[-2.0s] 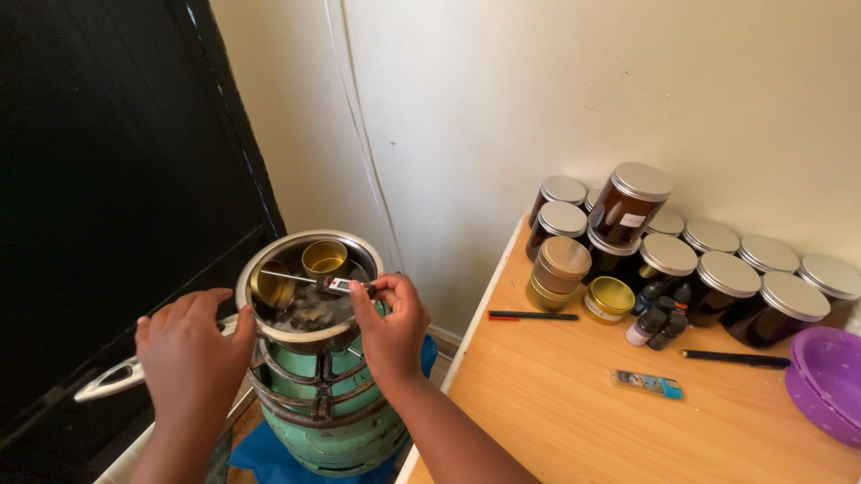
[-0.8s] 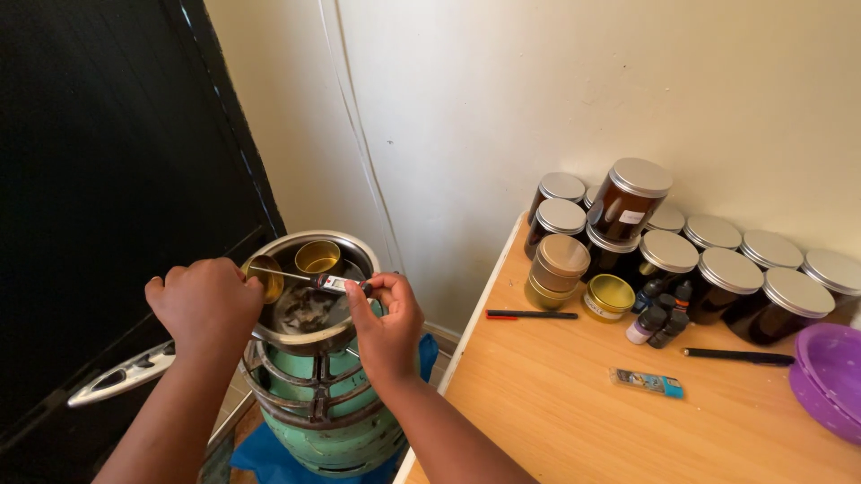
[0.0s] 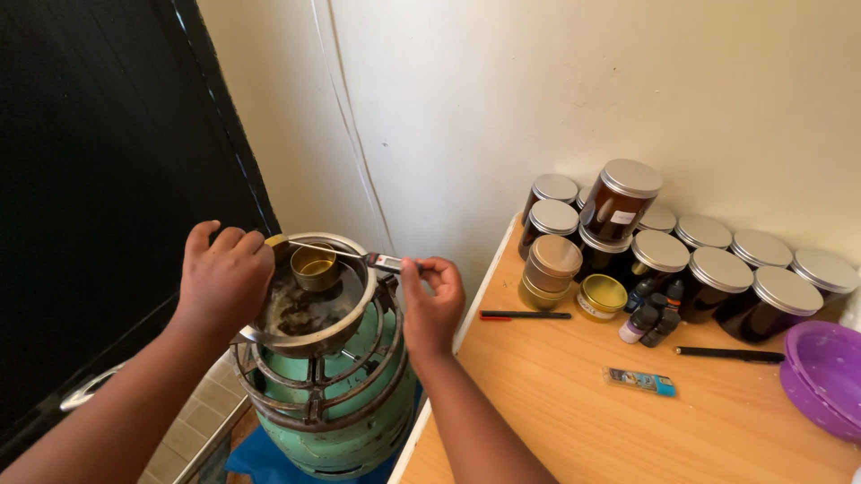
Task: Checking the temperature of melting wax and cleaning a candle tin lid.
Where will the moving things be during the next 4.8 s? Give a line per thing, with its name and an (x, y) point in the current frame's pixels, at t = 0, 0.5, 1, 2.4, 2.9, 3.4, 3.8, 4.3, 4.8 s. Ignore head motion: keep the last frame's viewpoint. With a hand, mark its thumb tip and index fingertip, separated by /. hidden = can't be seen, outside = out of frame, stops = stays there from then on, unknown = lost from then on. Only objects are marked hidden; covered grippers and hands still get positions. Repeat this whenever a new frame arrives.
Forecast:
digital probe thermometer: (369, 258) (397, 245) (511, 314) (552, 366) stops
gold tin lid: (274, 243) (281, 240) (340, 272) (615, 426) (619, 431) (623, 431) (598, 419) (586, 399) (586, 381)
white paper tissue: hidden hidden hidden outside outside outside (661, 478) (619, 480) (653, 471)
left hand: (265, 255)/(258, 264) (275, 255)/(264, 264) (319, 254)/(308, 269) (586, 427)/(586, 428) (591, 429)/(590, 430) (600, 432)/(596, 432) (568, 414)/(571, 420) (556, 392)/(556, 400) (560, 382)/(555, 380)
right hand: (404, 264)/(420, 265) (441, 256)/(448, 264) (552, 317)/(562, 326) unknown

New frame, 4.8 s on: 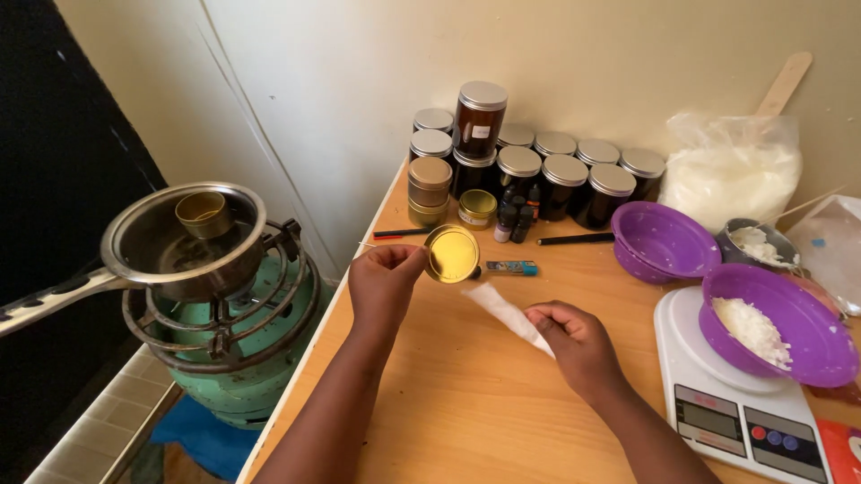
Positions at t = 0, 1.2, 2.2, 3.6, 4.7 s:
gold tin lid: (451, 254) (449, 260) (521, 306) (523, 313) (511, 317)
white paper tissue: (511, 317) (486, 330) (534, 331) (512, 329) (517, 321)
left hand: (428, 255)/(426, 257) (428, 260)/(429, 268) (496, 300)/(492, 303) (436, 259)/(484, 277) (498, 303)/(505, 295)
right hand: (534, 316)/(522, 315) (504, 347)/(499, 349) (573, 301)/(548, 286) (550, 291)/(516, 287) (546, 293)/(525, 288)

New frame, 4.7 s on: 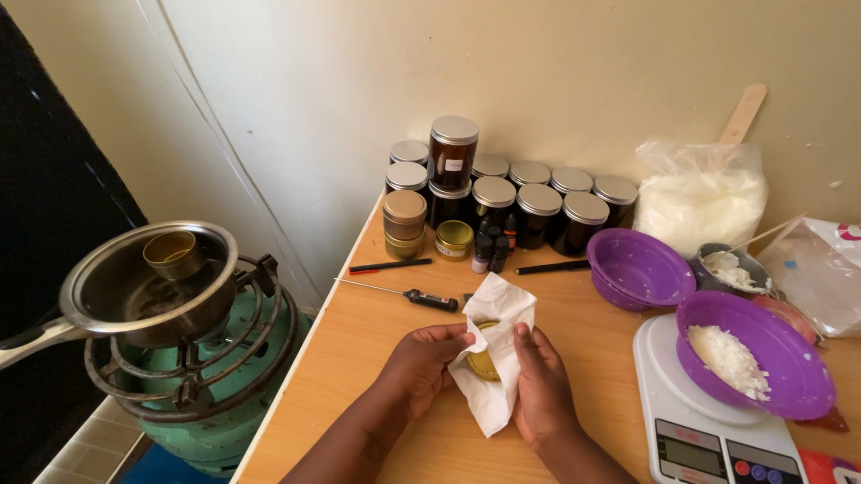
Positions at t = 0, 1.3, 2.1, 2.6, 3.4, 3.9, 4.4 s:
gold tin lid: (487, 351) (487, 344) (471, 346) (464, 347) (483, 350) stops
white paper tissue: (494, 355) (491, 360) (479, 352) (475, 349) (478, 371) stops
right hand: (521, 326)/(501, 321) (534, 339)/(506, 313) (510, 347)/(501, 305) (462, 368)/(487, 308) (503, 346)/(486, 320) (471, 359)/(495, 314) (499, 351)/(496, 315)

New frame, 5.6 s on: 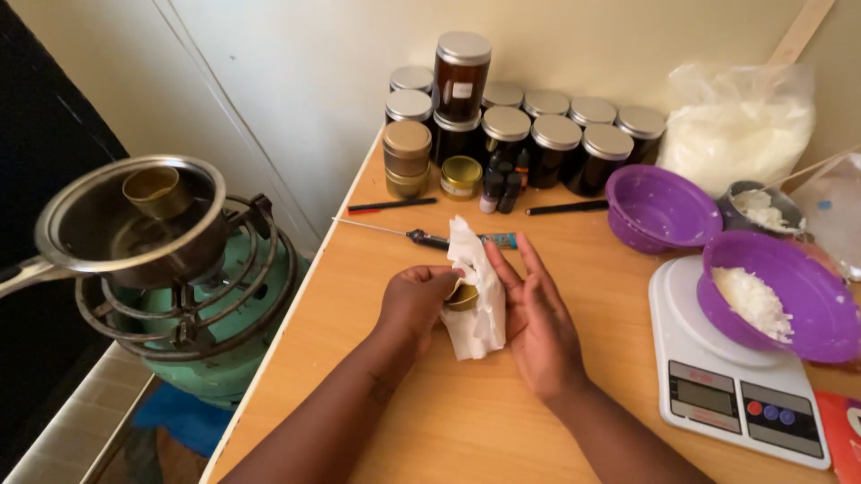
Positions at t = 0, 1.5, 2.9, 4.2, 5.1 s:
gold tin lid: (460, 293) (463, 282) (491, 285) (487, 284) (469, 277)
white paper tissue: (476, 292) (468, 286) (488, 303) (488, 309) (483, 298)
left hand: (466, 272)/(466, 275) (457, 268)/(455, 277) (476, 275)/(478, 279) (473, 271)/(475, 279) (434, 238)/(472, 255)
right hand: (536, 277)/(520, 234) (495, 305)/(490, 250) (492, 306)/(509, 249) (500, 296)/(502, 249) (505, 284)/(521, 261)

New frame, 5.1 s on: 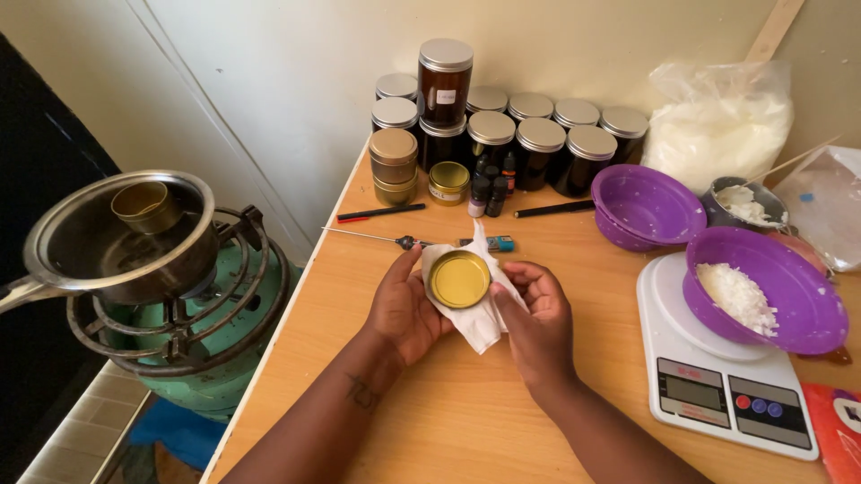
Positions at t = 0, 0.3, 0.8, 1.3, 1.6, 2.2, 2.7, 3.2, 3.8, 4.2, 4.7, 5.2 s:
gold tin lid: (457, 280) (446, 276) (449, 273) (445, 264) (464, 278) (453, 247) (468, 276) (453, 265) (464, 279) (467, 272) (445, 261) (425, 283)
white paper tissue: (472, 300) (485, 284) (494, 287) (537, 267) (486, 273) (458, 284) (495, 269) (482, 285) (504, 289) (499, 281) (535, 262) (535, 277)
left hand: (422, 243)/(460, 258) (428, 243)/(449, 253) (470, 307)/(443, 236) (458, 295)/(432, 243) (485, 307)/(477, 239) (455, 271)/(463, 245) (476, 303)/(487, 255) (463, 294)/(469, 237) (469, 308)/(485, 252) (469, 308)/(477, 241) (425, 283)/(453, 218) (368, 281)/(457, 238)
right hand: (492, 286)/(508, 263) (528, 271)/(539, 254) (526, 270)/(528, 260) (557, 282)/(569, 264) (512, 308)/(490, 274) (493, 316)/(463, 286) (498, 307)/(476, 296) (508, 312)/(471, 299) (502, 332)/(491, 332) (474, 311)/(470, 291) (536, 278)/(521, 257) (539, 273)/(524, 259)

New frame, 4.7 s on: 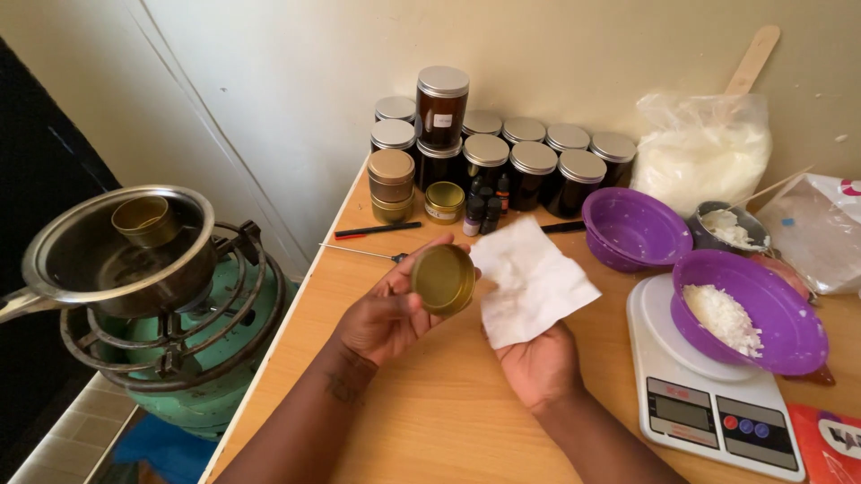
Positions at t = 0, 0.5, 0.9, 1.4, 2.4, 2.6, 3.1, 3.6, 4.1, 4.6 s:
gold tin lid: (443, 280) (423, 300) (443, 296) (444, 291) (448, 283) (455, 285) (458, 289) (461, 287) (468, 298) (459, 285)
white paper tissue: (530, 281) (530, 295) (528, 291) (474, 290) (476, 292) (478, 293) (487, 297) (476, 310) (489, 305) (485, 318)
left hand: (424, 301)/(451, 238) (368, 298)/(455, 257) (408, 277)/(469, 264) (445, 289)/(467, 284) (454, 291)/(467, 271) (460, 296)/(476, 278) (463, 310)/(477, 266) (461, 314)/(475, 263) (469, 324)/(483, 274) (457, 312)/(468, 258)
right hand: (531, 297)/(516, 276) (534, 292)/(519, 278) (516, 295)/(509, 279) (482, 323)/(474, 298) (483, 330)/(451, 317) (486, 334)/(453, 318) (488, 334)/(466, 327) (473, 332)/(457, 332) (488, 336)/(471, 339) (479, 322)/(471, 328)

